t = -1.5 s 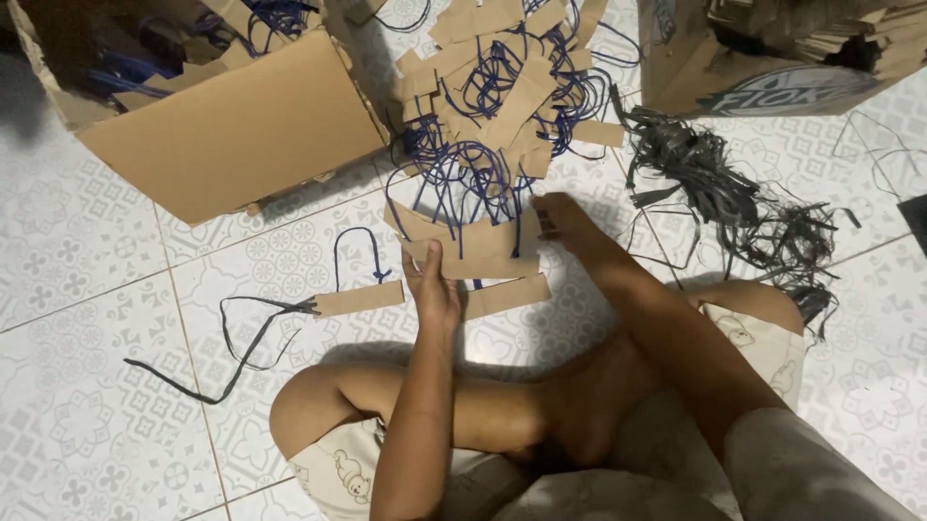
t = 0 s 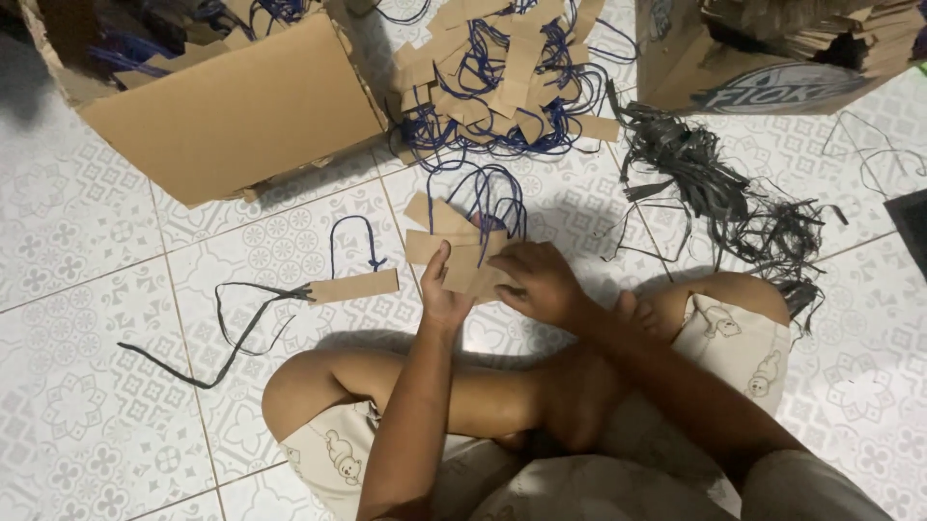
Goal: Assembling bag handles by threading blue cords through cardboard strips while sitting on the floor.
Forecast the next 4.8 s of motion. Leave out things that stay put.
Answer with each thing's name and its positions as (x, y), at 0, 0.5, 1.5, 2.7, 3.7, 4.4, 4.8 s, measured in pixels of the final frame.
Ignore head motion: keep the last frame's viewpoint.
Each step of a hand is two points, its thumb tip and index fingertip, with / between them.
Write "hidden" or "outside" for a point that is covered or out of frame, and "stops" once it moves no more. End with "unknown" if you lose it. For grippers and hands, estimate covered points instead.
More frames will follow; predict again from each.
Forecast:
left hand: (444, 246)/(464, 233) (437, 233)/(455, 213) (433, 235)/(449, 213) (472, 261)/(471, 261) (475, 251)/(470, 217) (476, 253)/(459, 230) (484, 255)/(463, 229)
right hand: (497, 288)/(488, 259) (505, 273)/(479, 257) (556, 240)/(541, 230) (492, 269)/(488, 237) (490, 280)/(496, 231) (497, 269)/(497, 237) (500, 263)/(496, 231)

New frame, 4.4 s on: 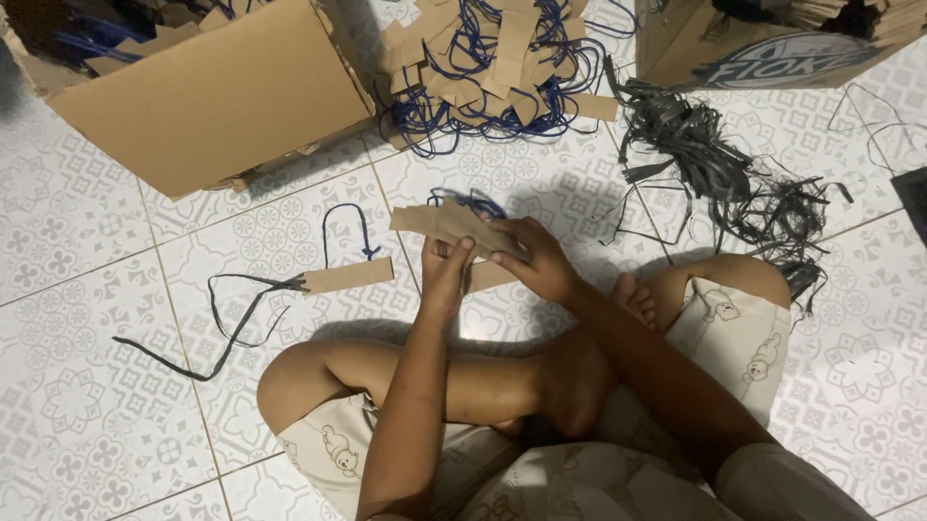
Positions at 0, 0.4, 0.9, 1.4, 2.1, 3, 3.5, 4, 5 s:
bunch of cardboard handles with blue cords: (458, 226) (460, 224) (460, 226) (454, 230) (491, 230) (483, 226) (466, 225) (456, 235) (475, 224)
left hand: (471, 241)/(454, 218) (478, 243)/(457, 216) (478, 262)/(467, 242) (460, 235)/(443, 208) (460, 233)/(442, 210) (457, 234)/(445, 215) (439, 227)/(436, 208) (431, 235)/(418, 214) (448, 227)/(433, 208)
right hand: (492, 257)/(491, 224) (494, 251)/(489, 219) (484, 261)/(476, 232) (521, 225)/(546, 188) (521, 231)/(533, 194) (502, 260)/(519, 190) (490, 257)/(505, 218) (485, 253)/(487, 219) (509, 227)/(507, 225)

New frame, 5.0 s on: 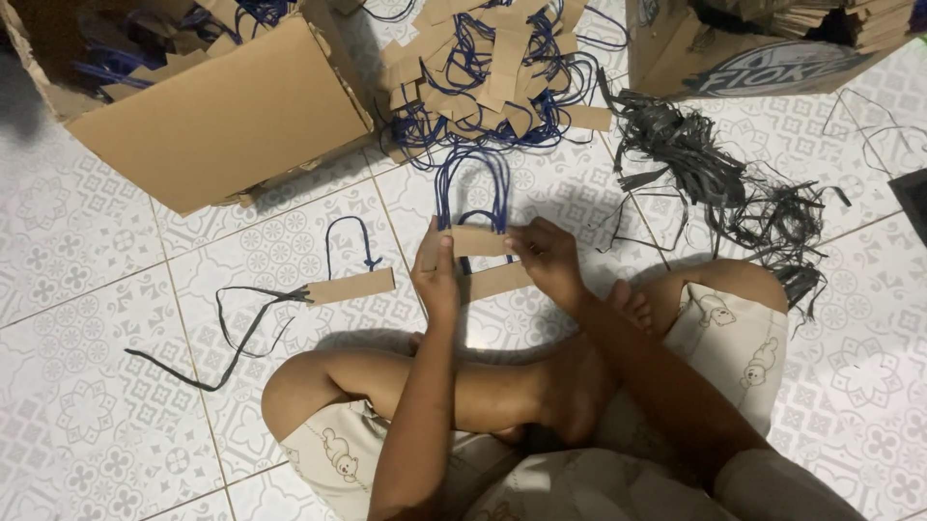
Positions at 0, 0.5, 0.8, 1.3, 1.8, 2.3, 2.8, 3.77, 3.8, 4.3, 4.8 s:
bunch of cardboard handles with blue cords: (475, 233) (481, 236) (478, 233) (492, 234) (492, 236) (492, 242) (489, 234) (482, 245) (483, 246) (479, 243) (496, 238)
left hand: (449, 237)/(433, 218) (444, 239)/(438, 225) (445, 238)/(436, 221) (467, 241)/(460, 236) (472, 250)/(463, 237) (484, 286)/(448, 220) (477, 258)/(456, 221) (492, 275)/(467, 249) (494, 276)/(469, 249) (480, 258)/(459, 248) (479, 253)/(449, 216)
right hand: (508, 236)/(506, 233) (512, 233)/(515, 228) (522, 226)/(522, 223) (516, 245)/(522, 235) (511, 240)/(514, 231) (517, 238)/(514, 229) (504, 265)/(522, 198) (493, 268)/(489, 228) (492, 269)/(487, 230) (484, 284)/(510, 200) (518, 233)/(525, 212)

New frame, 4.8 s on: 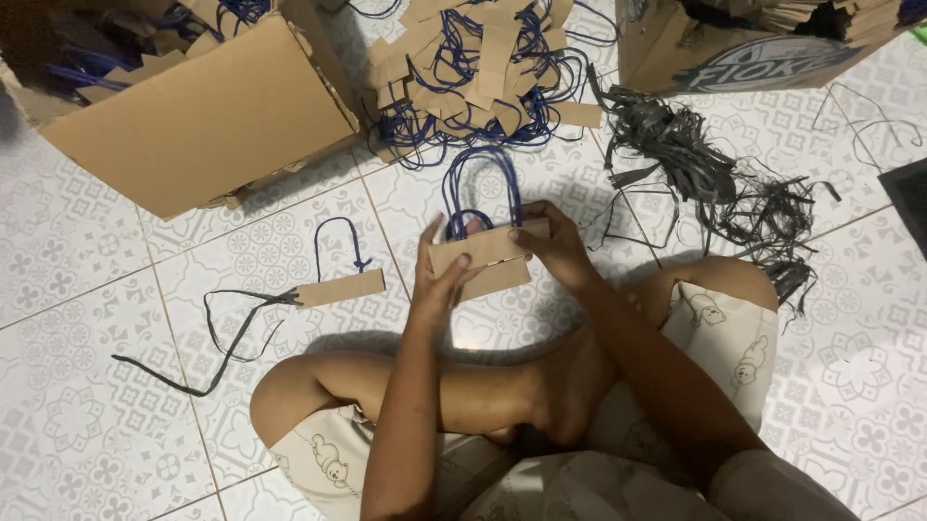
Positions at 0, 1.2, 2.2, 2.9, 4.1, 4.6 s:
bunch of cardboard handles with blue cords: (488, 239) (503, 269) (496, 283) (478, 264) stops
left hand: (471, 255)/(441, 218) (477, 273)/(475, 263) (471, 288)/(473, 277) (458, 271)/(449, 267) (490, 297)/(482, 261) (494, 296)/(487, 257)
right hand: (510, 234)/(518, 212) (523, 224)/(515, 208) (519, 210)/(523, 238) (514, 282)/(507, 251) (523, 284)/(507, 256) (527, 256)/(536, 246)

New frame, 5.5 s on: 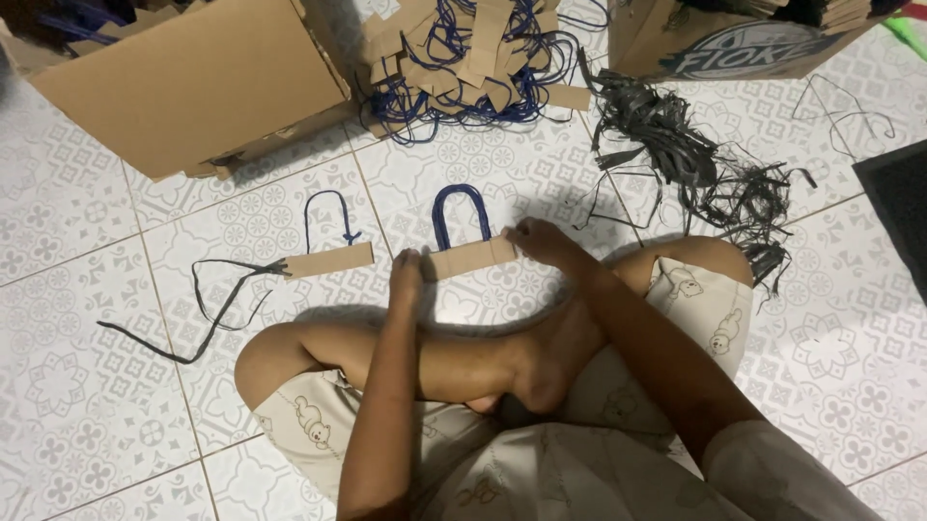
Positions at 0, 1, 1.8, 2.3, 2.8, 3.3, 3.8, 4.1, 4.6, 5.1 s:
bunch of cardboard handles with blue cords: (466, 247) (471, 250) (468, 240) (465, 243) (465, 242) (466, 223) stops
cardboard handle with blue cord: hidden hidden hidden hidden hidden hidden hidden hidden (484, 115) (462, 249)
left hand: (416, 248)/(406, 250) (446, 279)/(437, 251) (484, 272)/(471, 220) (500, 277)/(478, 235) (494, 282)/(478, 233) (505, 272)/(481, 225) (467, 214)/(467, 198) (467, 214)/(466, 199) (473, 232)/(463, 207) (463, 233)/(459, 239)
right hand: (505, 231)/(520, 235) (517, 265)/(500, 237) (507, 269)/(500, 220) (508, 298)/(494, 244) (499, 202)/(495, 179) (493, 71)/(483, 61) (494, 68)/(485, 62) (497, 59)/(503, 36) (507, 114)/(508, 105) (481, 248)/(462, 205)

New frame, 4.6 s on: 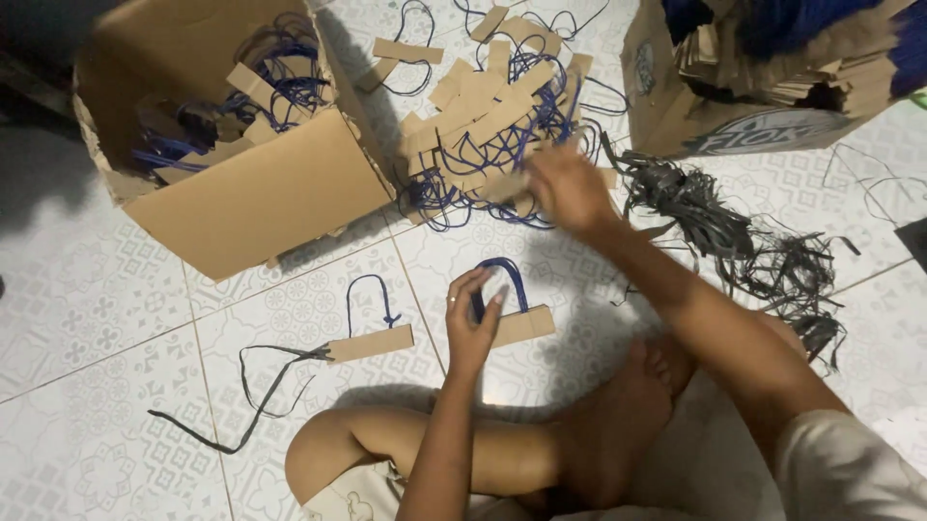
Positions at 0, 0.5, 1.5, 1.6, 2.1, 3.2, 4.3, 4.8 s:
cardboard handle with blue cord: (510, 182) (492, 312) (489, 305) (491, 305) (477, 299) (496, 301) (511, 307) (512, 316)
cardboard handle with blue cord: hidden hidden (506, 302) (509, 302) (509, 289) (566, 228) stops
left hand: (502, 294)/(492, 270) (493, 296)/(489, 300) (470, 293)/(460, 283) (475, 296)/(467, 283) (438, 296)/(446, 272) (479, 299)/(477, 280) (472, 297)/(477, 287) (460, 299)/(461, 279)
right hand: (531, 181)/(532, 172) (512, 312)/(492, 270) (528, 306)/(532, 284) (529, 303)/(532, 286) (543, 272)/(540, 267) (525, 268)/(522, 260) (536, 294)/(533, 271) (535, 303)/(530, 284)

